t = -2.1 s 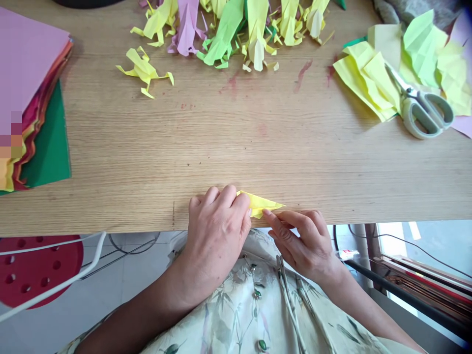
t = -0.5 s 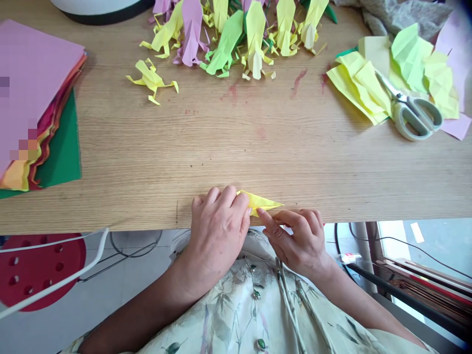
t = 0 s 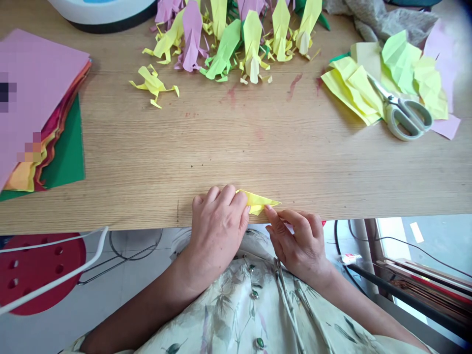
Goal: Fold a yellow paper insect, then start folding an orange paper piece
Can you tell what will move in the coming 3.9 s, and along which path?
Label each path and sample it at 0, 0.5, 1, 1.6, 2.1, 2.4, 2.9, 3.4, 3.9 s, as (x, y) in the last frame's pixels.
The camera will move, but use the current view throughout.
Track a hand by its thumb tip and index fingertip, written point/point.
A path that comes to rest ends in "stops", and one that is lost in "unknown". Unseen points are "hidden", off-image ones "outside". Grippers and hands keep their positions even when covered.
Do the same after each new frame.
yellow folded paper insect: (254, 202) (253, 202) (247, 201) (240, 201) stops
left hand: (244, 207)/(241, 211) (243, 207)/(242, 210) (243, 208)/(242, 210) (233, 212)/(234, 218) (232, 211)/(232, 218) stops
right hand: (272, 225)/(266, 205) (280, 222)/(278, 200) (264, 207)/(250, 207) (253, 209)/(250, 212) (248, 210)/(248, 212) (249, 209)/(243, 209) (247, 210)/(243, 210) (249, 209)/(243, 214) (249, 212)/(241, 215)

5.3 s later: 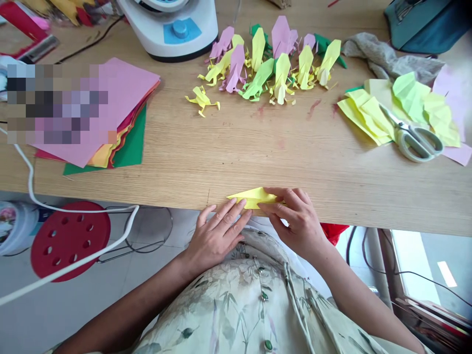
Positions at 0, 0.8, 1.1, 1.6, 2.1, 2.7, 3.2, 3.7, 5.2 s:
yellow folded paper insect: (255, 198) (256, 198) (263, 197) (264, 196) (265, 195) (265, 196) (267, 196) (269, 202) (273, 221)
left hand: (242, 232)/(253, 214) (239, 223)/(248, 207) (263, 235)/(263, 196) (263, 239)/(263, 196) (264, 242)/(265, 199) (261, 236)/(266, 199) (262, 237)/(266, 198) (253, 238)/(268, 202) (278, 220)/(255, 222)
right hand: (271, 211)/(261, 212) (268, 217)/(261, 211) (271, 220)/(258, 211) (273, 227)/(268, 209) (276, 227)/(271, 207) (279, 227)/(275, 206) (282, 227)/(283, 205) (294, 219)/(291, 199) (275, 210)/(279, 214)

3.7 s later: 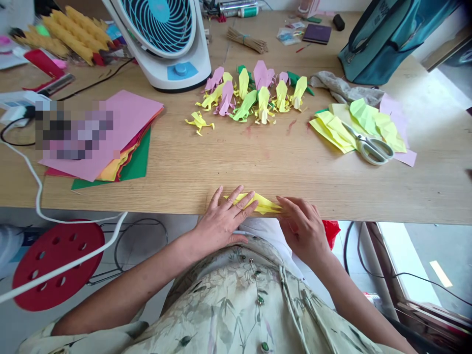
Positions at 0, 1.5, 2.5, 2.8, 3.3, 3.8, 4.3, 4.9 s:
yellow folded paper insect: (260, 204) (261, 216) (262, 209) (265, 210) (267, 211) (262, 198) (253, 180) (254, 184)
left hand: (248, 239)/(259, 204) (265, 214)/(247, 218) (258, 207)/(247, 216) (262, 210)/(255, 215) (260, 209)/(251, 209) (257, 205)/(250, 197) (245, 182)/(247, 175) (246, 193)/(253, 187)
right hand: (281, 217)/(277, 198) (262, 206)/(266, 210) (259, 204)/(264, 214) (268, 201)/(271, 212) (269, 205)/(274, 210) (261, 191)/(268, 203) (264, 194)/(262, 180) (257, 196)/(252, 196)

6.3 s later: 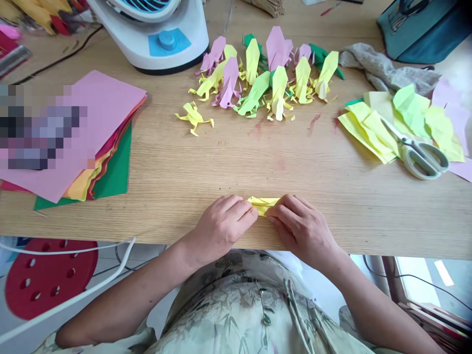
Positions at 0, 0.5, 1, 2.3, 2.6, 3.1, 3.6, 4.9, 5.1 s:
left hand: (252, 217)/(254, 215) (254, 215)/(254, 213) (246, 213)/(247, 212) (240, 207)/(239, 210) (239, 205)/(239, 210) (241, 205)/(239, 209) (241, 204)/(239, 210) (232, 203)/(231, 207) (228, 202)/(233, 202)
right hand: (275, 218)/(269, 222) (276, 217)/(269, 221) (271, 217)/(268, 222) (271, 213)/(269, 217) (272, 209)/(270, 214) (272, 208)/(272, 217) (271, 208)/(274, 214) (273, 210)/(264, 214) (272, 209)/(263, 214)

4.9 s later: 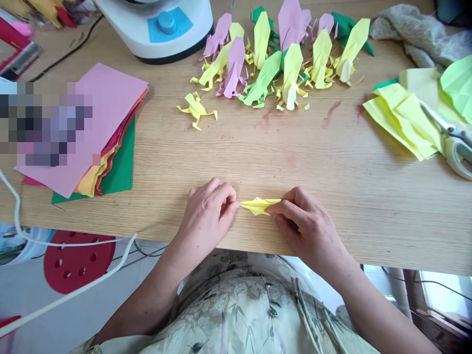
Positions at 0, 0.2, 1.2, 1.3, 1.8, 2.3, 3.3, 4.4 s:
yellow folded paper insect: (260, 206) (260, 206) (271, 204) (271, 203) (276, 207) (275, 206) (278, 207) (281, 207)
left hand: (236, 202)/(234, 207) (231, 201)/(237, 201) (275, 265)/(272, 209) (272, 260)/(272, 211) (270, 264)/(274, 215) (270, 264)/(272, 212) (267, 260)/(273, 213) (278, 255)/(274, 205)
right hand: (279, 212)/(269, 216) (279, 211)/(269, 216) (277, 212)/(270, 218) (278, 214)/(272, 217) (291, 222)/(288, 223) (286, 216)/(288, 222) (290, 221)/(289, 222) (305, 242)/(288, 219)

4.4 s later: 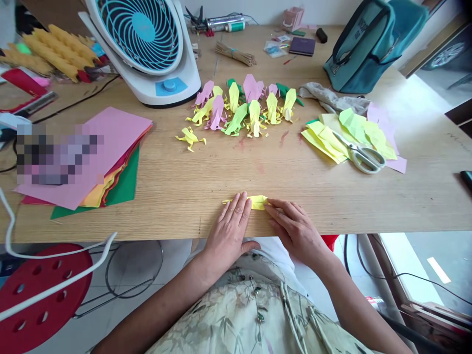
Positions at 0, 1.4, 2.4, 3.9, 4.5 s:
yellow folded paper insect: (256, 202) (256, 204) (256, 204) (245, 204) (245, 206)
left hand: (259, 243)/(251, 201) (255, 243)/(252, 202) (255, 242)/(252, 202) (250, 233)/(243, 196) (238, 238)/(233, 198)
right hand: (274, 223)/(260, 207) (266, 228)/(262, 210) (266, 221)/(262, 200) (248, 228)/(249, 201) (246, 232)/(248, 203)

